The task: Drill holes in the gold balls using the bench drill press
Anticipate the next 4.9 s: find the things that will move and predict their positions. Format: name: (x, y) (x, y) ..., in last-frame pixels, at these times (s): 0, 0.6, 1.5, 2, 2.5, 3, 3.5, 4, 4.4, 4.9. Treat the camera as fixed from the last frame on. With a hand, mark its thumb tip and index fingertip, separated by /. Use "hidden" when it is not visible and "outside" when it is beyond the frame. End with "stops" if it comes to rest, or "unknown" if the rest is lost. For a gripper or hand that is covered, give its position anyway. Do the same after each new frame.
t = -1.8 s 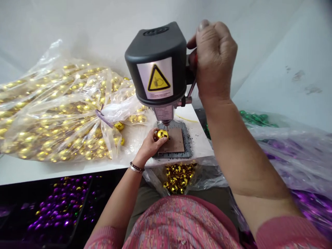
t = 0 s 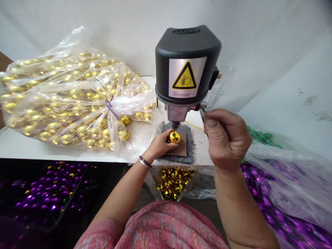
gold ball: hidden hidden (134, 128) (141, 131) (166, 137) (171, 135) (171, 135) (171, 135) (174, 137) (174, 137)
drill press lever with red knob: (206, 116) (205, 130) (224, 92) (224, 93) (226, 91) (230, 92) (229, 95) (223, 100) (223, 99) (213, 110)
left hand: (178, 146)/(177, 132) (178, 146)/(176, 134) (142, 135)/(143, 129) (142, 136)/(141, 127) (172, 138)/(166, 134) (175, 138)/(169, 131) (174, 141)/(172, 132) (175, 139)/(174, 135) (176, 143)/(172, 129) (177, 144)/(175, 130)
right hand: (206, 123)/(203, 113) (207, 131)/(204, 127) (244, 48)/(221, 70) (244, 53)/(219, 74) (249, 50)/(217, 75) (265, 45)/(223, 78) (245, 55)/(224, 82) (240, 55)/(227, 85) (243, 60)/(220, 83) (218, 112)/(210, 96)

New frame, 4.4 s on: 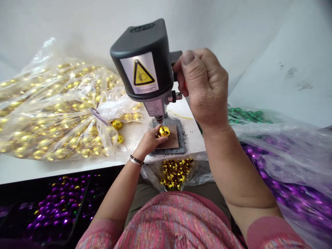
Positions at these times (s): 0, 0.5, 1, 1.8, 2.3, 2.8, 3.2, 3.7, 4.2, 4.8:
gold ball: (164, 132) (165, 133) (165, 133) (165, 133) (165, 161) hidden hidden hidden hidden hidden
gold ball: hidden hidden hidden hidden hidden hidden hidden (105, 122) (105, 122) (127, 137)
drill press lever with red knob: (182, 89) (178, 100) (178, 107) (187, 104) (187, 71) (183, 68) (183, 66) (182, 68) (182, 72) (183, 73)
left hand: (167, 137)/(162, 125) (168, 139)/(165, 126) (168, 139)/(166, 129) (168, 140)/(165, 127) (165, 168)/(167, 146) (125, 118)/(125, 114) (88, 141)/(71, 144) (52, 128)/(57, 132) (68, 144)/(64, 143) (143, 142)/(137, 137)
right hand: (184, 52)/(176, 75) (182, 102)/(173, 88) (184, 111)/(177, 106) (190, 84)/(179, 90) (189, 34)/(181, 61) (186, 31)/(179, 61) (188, 34)/(179, 58) (186, 35)/(178, 60) (189, 39)/(178, 61) (191, 40)/(176, 60)

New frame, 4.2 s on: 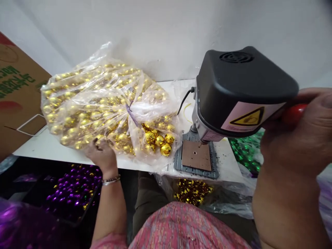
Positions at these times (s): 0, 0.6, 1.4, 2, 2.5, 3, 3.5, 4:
gold ball: (165, 149) (173, 153) (209, 149) (211, 151) (205, 151) (205, 151) (204, 152) (202, 152)
drill press lever with red knob: (293, 116) (295, 118) (280, 95) (283, 95) (282, 155) (265, 157) (259, 158) (251, 158)
left hand: (105, 140)/(102, 138) (172, 154)/(165, 146) (196, 151)/(186, 143) (200, 157)/(197, 145) stops
right hand: outside/(279, 98) outside/(282, 98) (308, 57)/(286, 86) (316, 59)/(288, 87) (308, 140)/(273, 154) (276, 161)/(256, 155) (267, 162)/(254, 157) (264, 166)/(250, 160)

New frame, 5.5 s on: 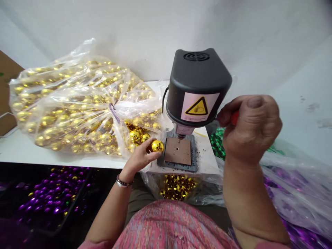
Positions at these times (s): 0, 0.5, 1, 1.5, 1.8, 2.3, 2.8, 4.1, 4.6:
gold ball: (157, 146) (169, 148) (177, 146) (179, 146) (180, 146) (179, 146) (180, 146) (179, 147) (177, 153)
drill press lever with red knob: (234, 118) (232, 90) (234, 91) (236, 105) (229, 142) (217, 135) (215, 140) (210, 139) (230, 115)
left hand: (160, 151)/(158, 139) (171, 152)/(169, 141) (180, 151)/(177, 142) (181, 153)/(179, 143) (182, 153)/(180, 142) (182, 153)/(180, 141) (182, 154)/(179, 141) (183, 153)/(179, 142) (181, 161)/(177, 148)
right hand: (255, 95)/(226, 111) (252, 54)/(231, 85) (258, 62)/(235, 86) (257, 80)/(233, 100) (244, 131)/(228, 143) (231, 149)/(217, 152) (229, 154)/(216, 157) (225, 160)/(212, 160) (249, 86)/(237, 105)

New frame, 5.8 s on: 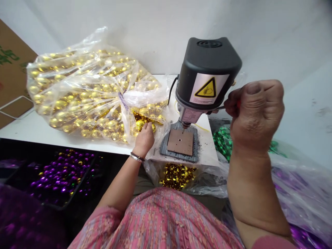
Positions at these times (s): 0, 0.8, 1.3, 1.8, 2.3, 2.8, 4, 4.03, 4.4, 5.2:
gold ball: (141, 125) (160, 128) (178, 133) (179, 132) (182, 136) (182, 137) (182, 137) (182, 137) (181, 137) (179, 182)
drill press lever with red knob: (231, 106) (230, 108) (235, 106) (234, 88) (239, 81) (224, 115) (216, 124) (215, 123) (220, 124) (242, 96)
left hand: (150, 130)/(152, 123) (164, 132)/(161, 126) (182, 135)/(174, 131) (181, 135)/(176, 131) (184, 142)/(181, 131) (184, 143)/(182, 131) (185, 144)/(183, 133) (184, 144)/(183, 134) (184, 143)/(182, 133) (167, 148)/(167, 138)
right hand: (253, 85)/(241, 96) (250, 93)/(236, 101) (251, 90)/(239, 102) (251, 45)/(248, 71) (256, 48)/(247, 74) (238, 115)/(226, 126) (226, 142)/(215, 143) (224, 142)/(215, 144) (239, 130)/(221, 137) (265, 70)/(246, 87)

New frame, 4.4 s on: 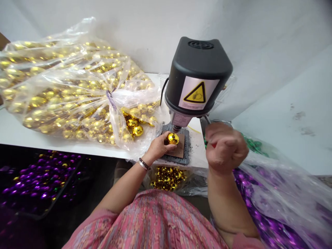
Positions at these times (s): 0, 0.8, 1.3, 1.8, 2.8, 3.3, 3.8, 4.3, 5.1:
gold ball: (173, 139) (169, 186) hidden hidden hidden hidden hidden hidden hidden
gold ball: (137, 131) (137, 131) (142, 131) (162, 138) (172, 139) (173, 139) (174, 140) (174, 140) (171, 141)
drill press lever with red knob: (209, 130) (231, 103) (231, 103) (231, 90) (232, 85) (216, 134) (209, 137) (204, 131) (232, 107)
left hand: (176, 146)/(174, 135) (158, 151)/(158, 140) (142, 135)/(142, 128) (163, 139)/(164, 134) (175, 145)/(175, 133) (176, 146)/(175, 135) (176, 146)/(175, 136) (175, 146)/(175, 135) (173, 148)/(172, 137)
right hand: (227, 137)/(210, 143) (255, 78)/(235, 93) (254, 82)/(233, 93) (248, 57)/(236, 84) (258, 47)/(235, 78) (224, 127)/(216, 133) (219, 142)/(208, 143) (213, 147)/(206, 146) (260, 82)/(224, 107)

